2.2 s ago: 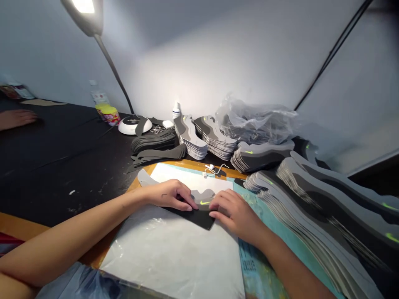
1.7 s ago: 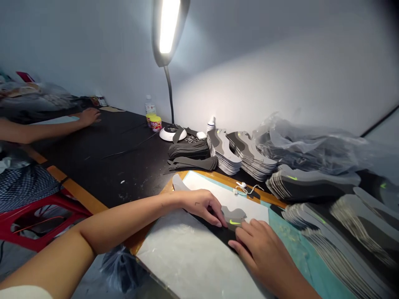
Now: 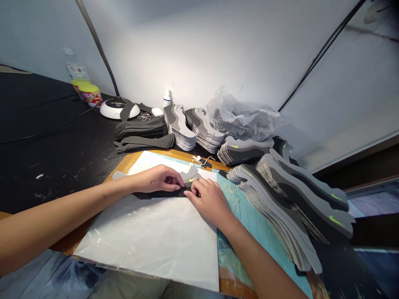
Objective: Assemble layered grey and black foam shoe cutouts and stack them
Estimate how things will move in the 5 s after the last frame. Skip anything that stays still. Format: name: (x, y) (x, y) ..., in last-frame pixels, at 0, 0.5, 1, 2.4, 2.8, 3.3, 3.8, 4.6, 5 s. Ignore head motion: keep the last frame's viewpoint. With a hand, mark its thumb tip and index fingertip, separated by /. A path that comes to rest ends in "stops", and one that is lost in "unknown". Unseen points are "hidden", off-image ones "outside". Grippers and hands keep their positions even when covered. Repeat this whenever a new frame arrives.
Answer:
layered grey and black foam shoe cutout with green logo: (171, 188) (177, 189) (180, 186) (178, 189) (177, 189) (175, 190) (174, 187) (176, 187) (177, 181)
left hand: (182, 188)/(183, 188) (183, 191)/(190, 186) (186, 196)/(192, 189) (183, 192)/(186, 190) (179, 194)/(185, 189) (176, 195)/(178, 193) (170, 207)/(168, 200) (171, 213)/(168, 198) (167, 201)/(177, 172)
right hand: (187, 191)/(195, 196) (198, 193)/(207, 199) (192, 192)/(199, 200) (190, 191)/(195, 197) (190, 189)/(192, 196) (186, 193)/(190, 200) (181, 189)/(186, 196) (185, 186)/(188, 193) (214, 173)/(217, 185)

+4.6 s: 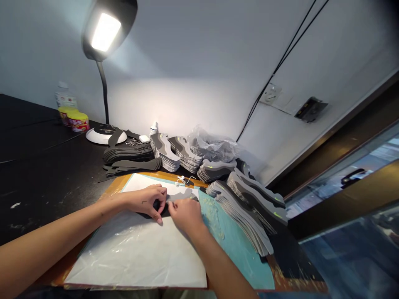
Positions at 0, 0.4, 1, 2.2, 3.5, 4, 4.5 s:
layered grey and black foam shoe cutout with green logo: (166, 203) (166, 199) (167, 182) (171, 185) (172, 190) (171, 183) (193, 174)
left hand: (165, 225)/(159, 214) (159, 217)/(166, 191) (164, 192)/(165, 176) (162, 193)/(163, 183) (167, 195)/(166, 188) (171, 184)/(169, 177) (163, 176)/(160, 167)
right hand: (173, 202)/(176, 209) (197, 189)/(200, 200) (194, 184)/(190, 190) (196, 184)/(193, 198) (193, 185)/(193, 188) (183, 191)/(180, 194) (199, 180)/(195, 190)

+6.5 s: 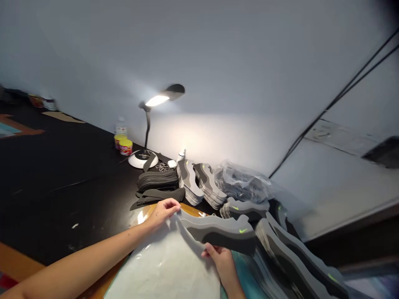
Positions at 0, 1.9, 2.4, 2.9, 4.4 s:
layered grey and black foam shoe cutout with green logo: (215, 232) (181, 233) (180, 238) (180, 236) (188, 214)
left hand: (182, 207)/(179, 209) (167, 200)/(167, 201) (167, 199)/(165, 204) (168, 198)/(164, 205) (179, 201)/(180, 202)

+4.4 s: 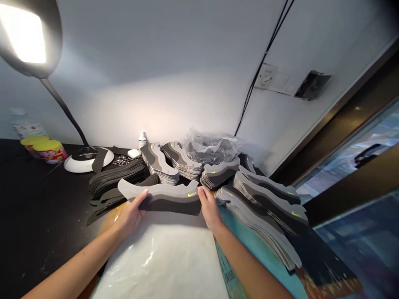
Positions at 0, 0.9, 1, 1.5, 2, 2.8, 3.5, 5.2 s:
layered grey and black foam shoe cutout with green logo: (163, 199) (160, 192) (159, 193) (157, 192) (156, 191) (169, 194) (167, 192) (176, 195)
left hand: (148, 190)/(150, 190) (156, 199)/(158, 212) (157, 200)/(158, 212) (154, 195)/(158, 213) (156, 195)/(157, 213) (152, 194)/(148, 194) (151, 193)/(145, 197) (161, 189)/(146, 196)
right hand: (198, 187)/(195, 194) (191, 192)/(189, 197) (191, 192)/(189, 196) (187, 195)/(189, 198) (201, 186)/(198, 194) (205, 187)/(206, 190) (221, 177)/(219, 170) (264, 274)/(256, 261)

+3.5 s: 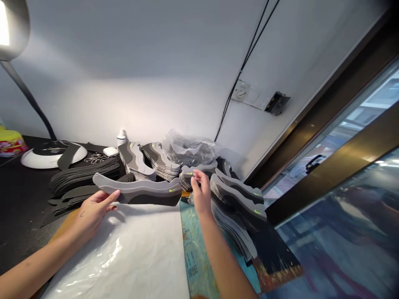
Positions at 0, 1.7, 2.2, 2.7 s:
layered grey and black foam shoe cutout with green logo: (141, 192) (149, 195) (153, 167) (156, 159)
left hand: (122, 193)/(116, 197) (132, 188)/(115, 195) (123, 164)/(117, 165) (123, 151)/(119, 153)
right hand: (194, 178)/(194, 172) (202, 253)/(196, 242) unknown

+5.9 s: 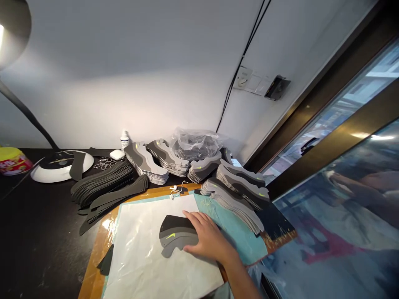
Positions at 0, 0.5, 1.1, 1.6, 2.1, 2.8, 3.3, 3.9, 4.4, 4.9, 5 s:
layered grey and black foam shoe cutout with green logo: (190, 238) (233, 198) (232, 196) (230, 195) (229, 194) (230, 203) (233, 199) stops
right hand: (185, 249)/(184, 212) (226, 194)/(226, 185) (223, 196)/(224, 187) (222, 195)/(228, 187) (220, 205)/(225, 183) (214, 198)/(219, 183) (174, 195)/(171, 186) (175, 194)/(170, 187) (180, 191)/(171, 186) (176, 195)/(168, 195) (175, 196)/(168, 196)

